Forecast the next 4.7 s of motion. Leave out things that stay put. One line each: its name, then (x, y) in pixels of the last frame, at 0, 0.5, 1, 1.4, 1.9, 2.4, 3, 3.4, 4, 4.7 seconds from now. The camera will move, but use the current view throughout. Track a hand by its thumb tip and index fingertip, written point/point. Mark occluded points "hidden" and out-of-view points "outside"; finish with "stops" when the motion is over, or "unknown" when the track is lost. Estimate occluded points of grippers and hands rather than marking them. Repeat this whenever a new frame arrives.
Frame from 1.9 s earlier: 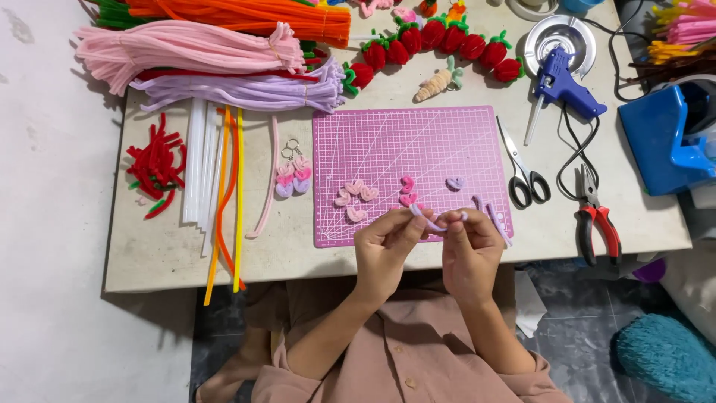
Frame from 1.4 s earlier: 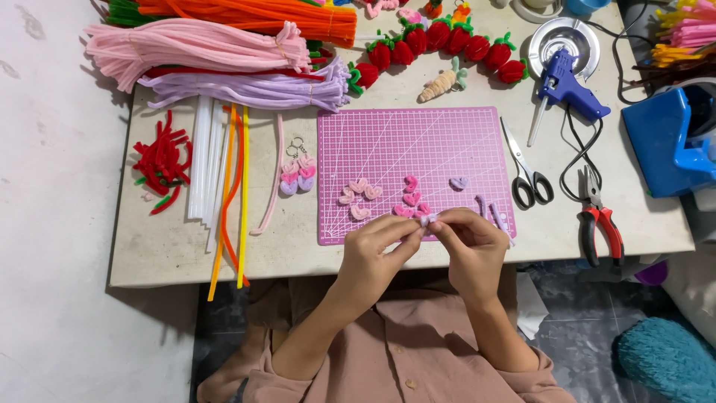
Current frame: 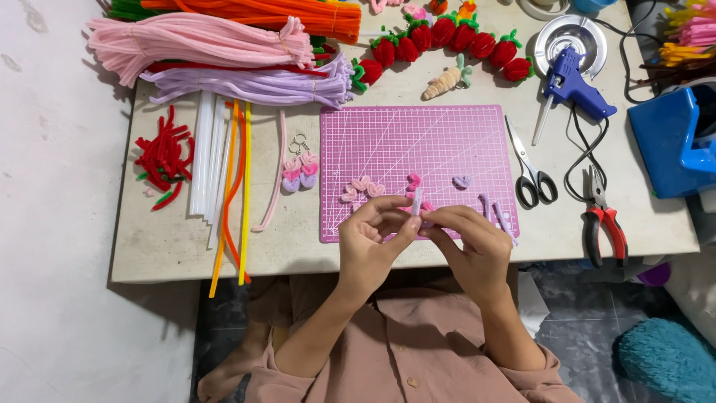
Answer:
short lavender pipe cleaner: (418, 207) (421, 206) (426, 208) (423, 211) (419, 214) (423, 219) (478, 176) stops
short lavender pipe cleaner: (486, 208) (486, 208) (486, 208) (486, 208) (486, 208) (486, 208) (486, 208) (473, 207) (420, 215) (422, 205)
left hand: (422, 223)/(411, 201) (420, 214)/(418, 208) (422, 215)/(420, 209) (418, 215)/(419, 217) (424, 223)/(419, 223) (428, 227)/(424, 223) (384, 212)/(385, 193) (407, 230)/(409, 214) (418, 222)/(416, 224) (420, 222)/(418, 219)
right hand: (423, 222)/(423, 216) (419, 224)/(432, 203) (437, 210)/(451, 206) (436, 216)/(433, 214) (430, 220)/(428, 208) (430, 219)/(426, 217) (509, 184)/(505, 170) (485, 188)/(488, 187) (429, 219)/(439, 218) (437, 215)/(444, 210)

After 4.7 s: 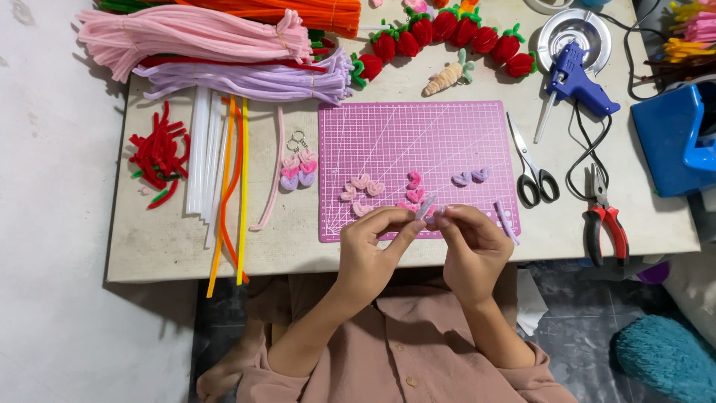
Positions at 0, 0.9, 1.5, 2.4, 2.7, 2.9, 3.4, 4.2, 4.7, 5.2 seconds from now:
short lavender pipe cleaner: (426, 210) (429, 205) (430, 209) (417, 222) (415, 217) (416, 215) (424, 227) (471, 193) (475, 192) (452, 208)
left hand: (422, 223)/(419, 220) (427, 219)/(427, 218) (424, 218)/(422, 212) (416, 231)/(413, 229) (417, 224)/(413, 224) (417, 221)/(416, 215) (423, 227)/(425, 220) (410, 217)/(390, 178) (380, 209)/(370, 182) (442, 227)/(438, 210)
right hand: (439, 215)/(446, 210) (431, 210)/(441, 204) (440, 212)/(449, 204) (423, 225)/(420, 212) (424, 218)/(427, 203) (425, 213)/(430, 201) (428, 219)/(422, 216) (478, 196)/(480, 187) (500, 203)/(505, 188) (452, 219)/(460, 207)

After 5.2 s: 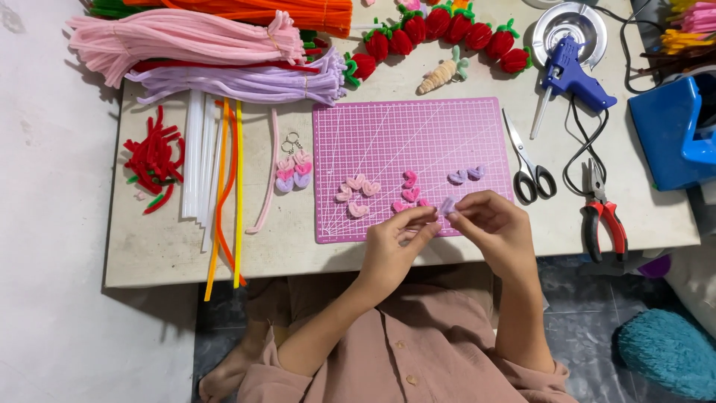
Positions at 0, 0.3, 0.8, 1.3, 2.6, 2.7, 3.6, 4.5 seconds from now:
short lavender pipe cleaner: (447, 206) (434, 212) (431, 216) (430, 209) (499, 185) stops
short lavender pipe cleaner: (494, 217) (494, 217) (494, 217) (494, 217) (494, 208) (476, 208) (280, 255) (309, 265)
left hand: (438, 225)/(434, 208) (427, 217)/(426, 211) (425, 220)/(426, 219) (423, 214)/(423, 214) (392, 216)/(399, 215) (414, 229)/(416, 218) (348, 254)/(352, 232) (318, 271)/(316, 263)
right hand: (448, 216)/(457, 204) (435, 225)/(438, 216) (435, 214)/(435, 207) (433, 210)/(446, 212) (487, 203)/(492, 208) (488, 197)/(490, 195) (435, 212)/(439, 211) (389, 259)/(379, 241)

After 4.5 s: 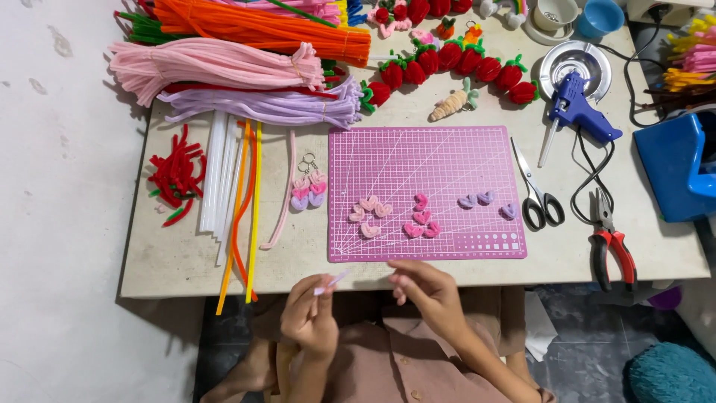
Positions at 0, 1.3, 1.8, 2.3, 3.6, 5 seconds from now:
short lavender pipe cleaner: (331, 283) (442, 215) (438, 220) (442, 217) (422, 233) (479, 222)
left hand: (329, 289)/(327, 281) (433, 225)/(432, 222) (434, 228)/(429, 229) (431, 227)/(421, 214) (424, 236)/(425, 239) (361, 219)/(357, 192)
right hand: (399, 280)/(390, 261) (445, 216)/(454, 208) (444, 229)/(438, 226) (446, 217)/(448, 215) (436, 228)/(442, 221) (493, 221)/(490, 213)

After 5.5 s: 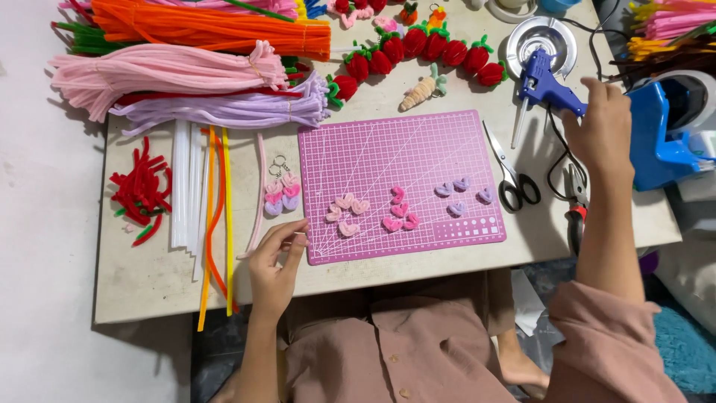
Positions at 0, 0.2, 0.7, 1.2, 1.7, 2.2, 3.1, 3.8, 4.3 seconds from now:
blue hot glue gun: (543, 82) (539, 81) (597, 48) (589, 41) (569, 26) (587, 28) (581, 38) (534, 64) (566, 45)
right hand: (568, 111)/(585, 78) (537, 111)/(555, 71) (602, 72)/(577, 61) (588, 42)/(581, 66) (562, 45)/(572, 66) (574, 46)/(602, 48) (574, 56)/(578, 75) (541, 81)/(569, 75) (558, 67)/(574, 76)

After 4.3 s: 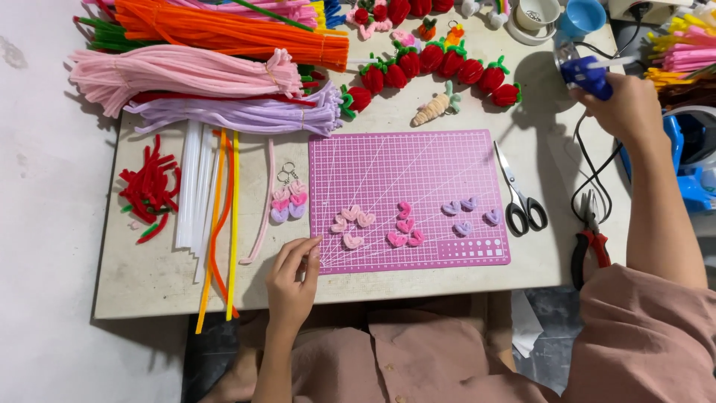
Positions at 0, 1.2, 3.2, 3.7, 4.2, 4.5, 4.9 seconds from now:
blue hot glue gun: (587, 76) (597, 74) outside (708, 143) (668, 211) (659, 220) (712, 188)
left hand: (316, 254)/(321, 240) (518, 176)/(526, 149) (350, 315)/(359, 288) (341, 304)/(348, 283) (458, 237)/(472, 204) (556, 206)/(568, 211) (379, 314)/(387, 321)
right hand: (575, 92)/(590, 103) (583, 90)/(580, 104) outside outside/(708, 150) (658, 224)/(629, 206) (652, 237)/(621, 218) outside/(684, 195)

